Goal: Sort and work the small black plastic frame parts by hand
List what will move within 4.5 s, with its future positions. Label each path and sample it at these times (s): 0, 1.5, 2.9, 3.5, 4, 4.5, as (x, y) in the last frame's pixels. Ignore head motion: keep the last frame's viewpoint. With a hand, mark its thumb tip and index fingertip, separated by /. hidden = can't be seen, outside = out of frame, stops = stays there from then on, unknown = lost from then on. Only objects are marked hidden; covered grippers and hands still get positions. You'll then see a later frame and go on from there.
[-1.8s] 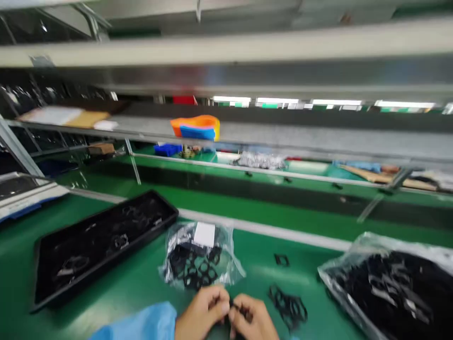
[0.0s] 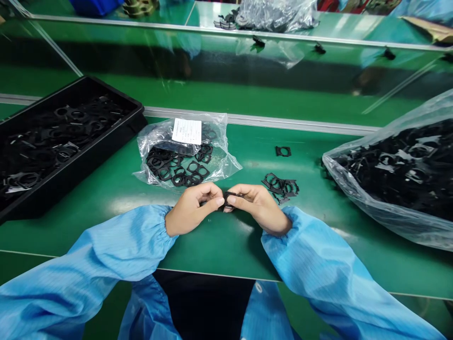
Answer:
left hand: (227, 198)/(219, 204) (223, 189)/(217, 194) (221, 197)/(221, 192) (222, 199)/(225, 197) (222, 199)/(220, 195) (223, 201)/(219, 199)

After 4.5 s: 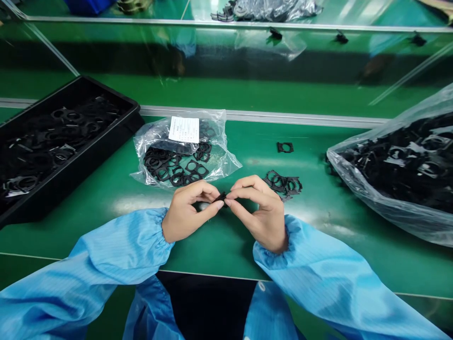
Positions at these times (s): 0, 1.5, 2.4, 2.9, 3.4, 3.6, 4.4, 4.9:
black plastic frame assembly: (222, 197) (223, 195) (221, 196) (228, 192) (228, 199) (228, 195) (225, 193) (231, 192)
left hand: (222, 201)/(217, 199) (221, 197)/(217, 195) (219, 185)/(216, 183) (220, 197)/(225, 191) (225, 199)/(224, 201) (226, 197)/(223, 199) (220, 193)/(222, 193) (227, 198)/(227, 194)
right hand: (228, 194)/(226, 200) (222, 196)/(225, 190) (225, 195)/(222, 189) (231, 195)/(230, 198) (233, 194)/(235, 204) (231, 194)/(233, 204) (228, 192)/(228, 194) (231, 188)/(232, 196)

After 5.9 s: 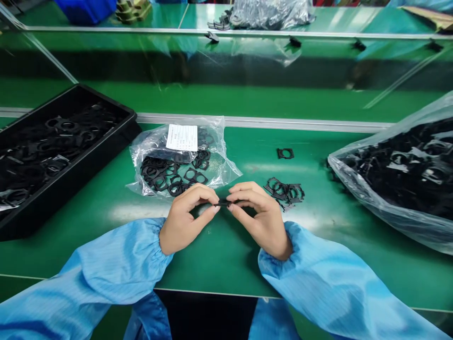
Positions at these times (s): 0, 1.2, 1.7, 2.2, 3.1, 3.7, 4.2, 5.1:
black plastic frame assembly: (223, 203) (224, 204) (229, 218) (228, 219) hidden hidden hidden hidden
black plastic square frame: hidden hidden hidden hidden hidden hidden (277, 186) (230, 189)
left hand: (216, 205)/(215, 206) (215, 207)/(216, 198) (221, 220)/(220, 213) (226, 226)/(220, 223) (127, 147)/(137, 150) (175, 192)/(184, 182) unknown
right hand: (229, 202)/(225, 201) (226, 208)/(232, 202) (224, 228)/(227, 219) (227, 230)/(229, 220) (224, 202)/(223, 205) (266, 196)/(263, 187) (272, 191)/(269, 184) (233, 200)/(236, 200)

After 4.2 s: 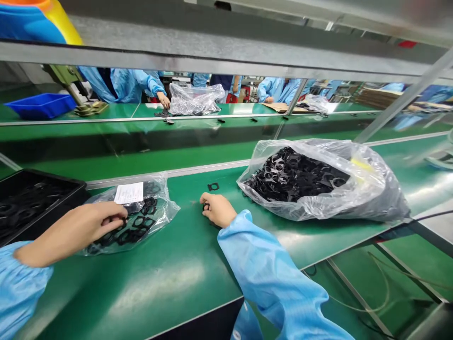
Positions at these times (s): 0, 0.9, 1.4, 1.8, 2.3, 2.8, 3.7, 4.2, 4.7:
black plastic ring insert: hidden (156, 235) (152, 231) (160, 226) (158, 226) (158, 224) (163, 226) (159, 224) (159, 226)
black plastic square frame: (206, 206) (161, 214) (157, 226) (168, 216) (163, 223) (161, 223) (166, 225) (162, 223) (162, 225)
right hand: (205, 211)/(200, 206) (162, 220)/(168, 221) (157, 230)/(158, 230) (161, 222)/(168, 225) (163, 226)/(157, 228) (160, 228)/(158, 218) (163, 223)/(168, 221) (157, 227)/(170, 219) (156, 226)/(169, 220)

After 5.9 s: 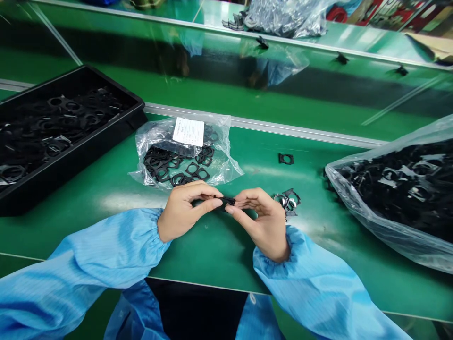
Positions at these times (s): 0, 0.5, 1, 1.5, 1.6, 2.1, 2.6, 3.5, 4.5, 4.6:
left hand: (222, 200)/(222, 199) (221, 200)/(222, 197) (224, 201)/(221, 199) (223, 205)/(219, 203) (222, 204)/(219, 203) (222, 204)/(221, 205) (218, 200)/(220, 200) (219, 202)/(215, 194) stops
right hand: (225, 204)/(236, 202) (225, 206)/(233, 194) (226, 204)/(231, 197) (228, 202)/(229, 195) (227, 202)/(229, 195) (228, 202)/(227, 203) (227, 202)/(229, 199) (222, 206)/(227, 203) stops

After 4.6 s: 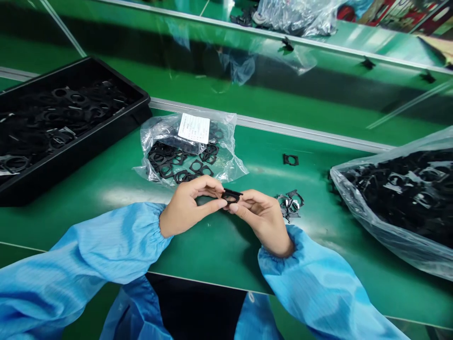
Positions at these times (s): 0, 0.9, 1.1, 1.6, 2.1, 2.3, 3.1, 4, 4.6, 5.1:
left hand: (226, 200)/(222, 191) (224, 199)/(223, 200) (224, 198)/(222, 201) (223, 196)/(222, 197) (226, 195)/(220, 189) (223, 192)/(219, 183) (227, 197)/(225, 198) (229, 196)/(221, 195) (229, 194)/(223, 199) (228, 197)/(223, 201)
right hand: (227, 207)/(230, 202) (232, 202)/(235, 199) (231, 203)/(234, 201) (232, 203)/(234, 202) (239, 204)/(228, 207) (241, 203)/(235, 192) (232, 200)/(229, 203) (232, 199)/(234, 212) (228, 201)/(229, 212) (224, 203)/(226, 207)

